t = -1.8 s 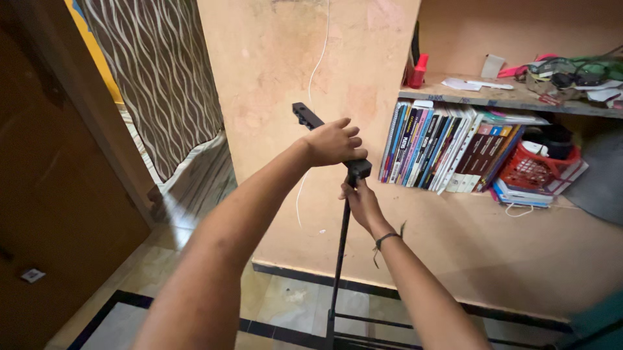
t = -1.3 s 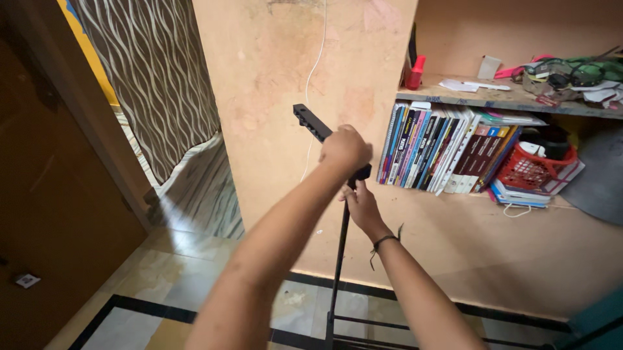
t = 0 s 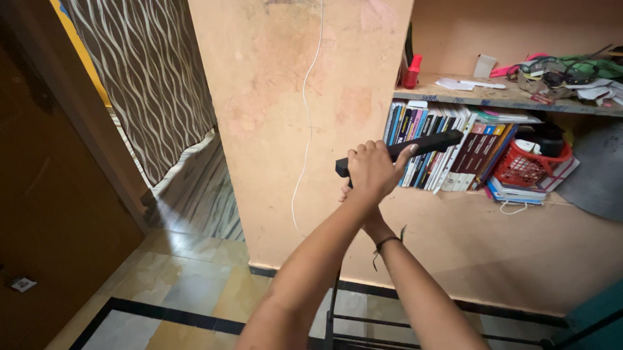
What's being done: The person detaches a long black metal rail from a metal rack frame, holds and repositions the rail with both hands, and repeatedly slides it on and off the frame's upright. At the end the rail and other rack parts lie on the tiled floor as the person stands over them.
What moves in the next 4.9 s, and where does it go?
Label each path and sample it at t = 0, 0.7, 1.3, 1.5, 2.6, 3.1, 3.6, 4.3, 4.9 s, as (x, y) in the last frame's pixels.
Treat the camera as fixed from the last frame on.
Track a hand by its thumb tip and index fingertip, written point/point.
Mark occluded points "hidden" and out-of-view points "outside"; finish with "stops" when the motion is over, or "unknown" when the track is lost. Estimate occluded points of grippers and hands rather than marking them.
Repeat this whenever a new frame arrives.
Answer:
long black rack rail: (399, 153) (398, 215) (394, 218) (358, 222) (311, 146) (327, 141) (331, 140) (337, 141) (362, 140)
left hand: (413, 148)/(381, 153) (397, 169)/(374, 177) (386, 181)/(356, 137) (372, 185)/(361, 135) (340, 158)/(345, 152) (333, 163)/(325, 131) (379, 177)/(331, 157) (370, 182)/(366, 176) (369, 181)/(364, 173)
right hand: (345, 185)/(341, 179) (344, 190)/(345, 180) (348, 189)/(350, 174) (348, 190)/(349, 177) (341, 185)/(343, 182) (346, 189)/(348, 179) (369, 191)/(366, 188) (337, 156)/(343, 163) (346, 144)/(350, 148)

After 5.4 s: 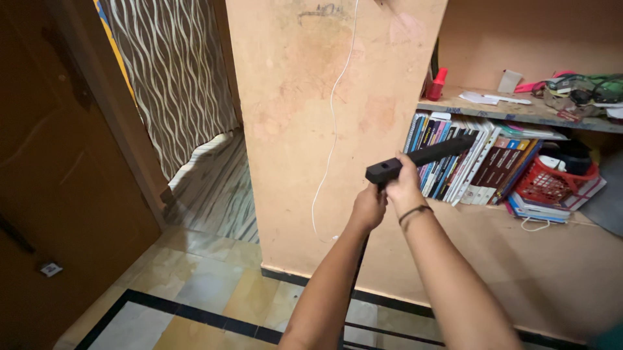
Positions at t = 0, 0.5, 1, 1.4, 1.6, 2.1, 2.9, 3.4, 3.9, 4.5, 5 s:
long black rack rail: (422, 157) (448, 189) (410, 225) (402, 228) (405, 230) (357, 225) (318, 167) (368, 151) (407, 154) (425, 216) (415, 224)
left hand: (386, 188)/(384, 181) (383, 188)/(376, 182) (376, 191)/(371, 182) (378, 192)/(373, 183) (381, 192)/(382, 181) (379, 194)/(376, 178) (375, 197)/(369, 192) (391, 200)/(382, 197) (379, 192)/(372, 182) (375, 189)/(368, 187) (378, 192)/(371, 187)
right hand: (398, 147)/(393, 151) (399, 171)/(410, 170) (393, 207)/(409, 182) (396, 204)/(379, 185) (400, 215)/(369, 196) (362, 212)/(362, 198) (301, 175)/(331, 171) (346, 144)/(355, 152) (397, 137)/(399, 140) (399, 203)/(417, 195) (398, 213)/(409, 187)

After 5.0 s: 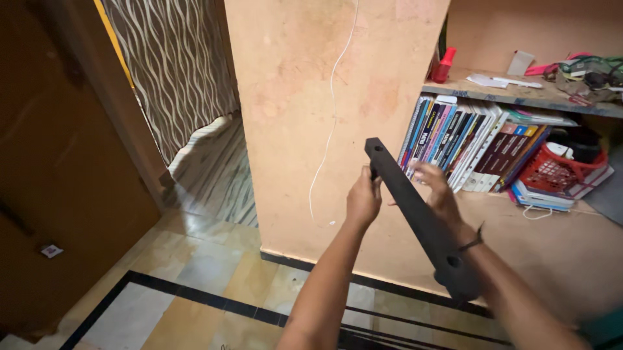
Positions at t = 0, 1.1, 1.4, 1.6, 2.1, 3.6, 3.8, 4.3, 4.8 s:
long black rack rail: (416, 211) (321, 156) (343, 131) (359, 136) (397, 137) (407, 217) (400, 218) (327, 200) (329, 145)
left hand: (379, 178)/(372, 173) (391, 187)/(382, 175) (389, 188)/(385, 180) (395, 187)/(387, 183) (391, 182)/(381, 180) (376, 183)/(369, 166) (368, 176)/(374, 174) (358, 178)/(368, 164) (383, 189)/(378, 176)
right hand: (398, 199)/(411, 173) (310, 169)/(325, 157) (321, 131)/(347, 146) (337, 131)/(356, 144) (373, 120)/(379, 126) (383, 210)/(389, 185) (378, 212)/(375, 199) (330, 206)/(337, 190) (293, 146)/(324, 150)

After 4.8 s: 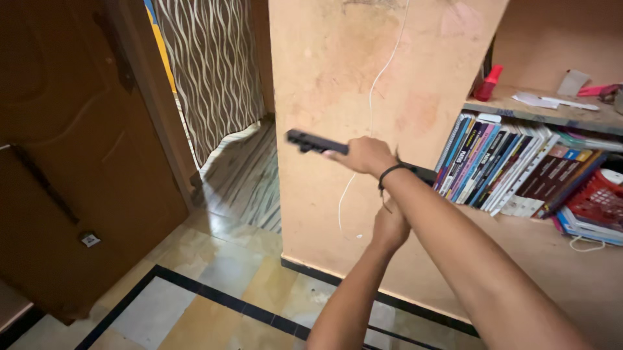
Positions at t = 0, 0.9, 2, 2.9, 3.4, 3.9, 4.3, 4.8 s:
long black rack rail: (360, 157) (439, 152) (444, 231) (345, 197) (365, 154) (410, 149) (446, 157) (469, 228)
left hand: (413, 205)/(409, 192) (411, 195)/(404, 184) (405, 194)/(400, 184) (415, 200)/(410, 192) (411, 207)/(405, 196) (422, 201)/(413, 199) (413, 196)/(406, 187) (409, 193)/(403, 189)
right hand: (325, 156)/(354, 162) (427, 133)/(430, 138) (428, 230)/(437, 206) (350, 196)/(357, 189) (331, 162)/(362, 160) (388, 136)/(394, 145) (436, 134)/(436, 140) (442, 205)/(463, 204)

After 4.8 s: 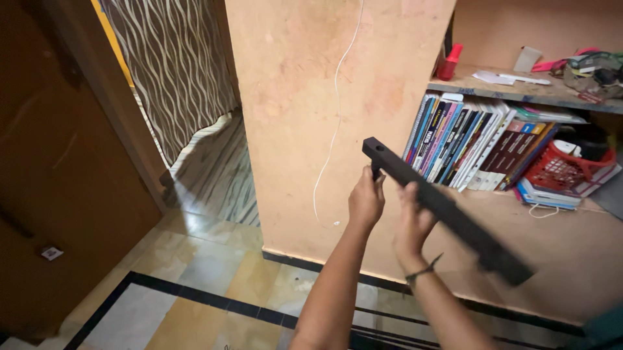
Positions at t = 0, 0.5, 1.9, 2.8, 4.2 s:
long black rack rail: (439, 205) (423, 215) (357, 137) (440, 150) (347, 207)
left hand: (382, 176)/(376, 173) (382, 179)/(376, 168) (392, 186)/(384, 183) (385, 179)/(377, 167) (356, 178)/(356, 167)
right hand: (413, 186)/(433, 183) (393, 202)/(412, 173) (334, 129)/(349, 143) (425, 132)/(431, 137) (343, 198)/(345, 184)

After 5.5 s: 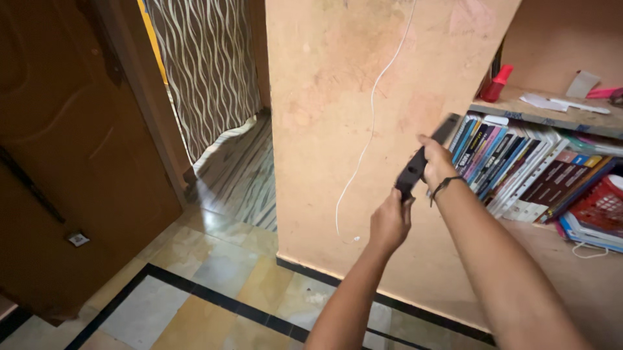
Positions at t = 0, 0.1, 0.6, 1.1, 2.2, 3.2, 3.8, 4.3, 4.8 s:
long black rack rail: (427, 154) (443, 155) (489, 208) (402, 230) (347, 179) (431, 154) (452, 234) (453, 244) (383, 233)
left hand: (413, 198)/(403, 194) (412, 198)/(404, 187) (410, 193)/(403, 188) (393, 189)/(397, 189) (409, 205)/(403, 198) (417, 200)/(409, 191) (404, 195)/(398, 188) (408, 197)/(402, 188) (400, 197)/(395, 180)
right hand: (416, 128)/(417, 140) (443, 131)/(438, 142) (447, 187)/(460, 188) (400, 221)/(414, 209) (333, 198)/(361, 187) (406, 135)/(414, 140) (421, 216)/(433, 208) (412, 224)/(440, 189) (379, 209)/(385, 192)

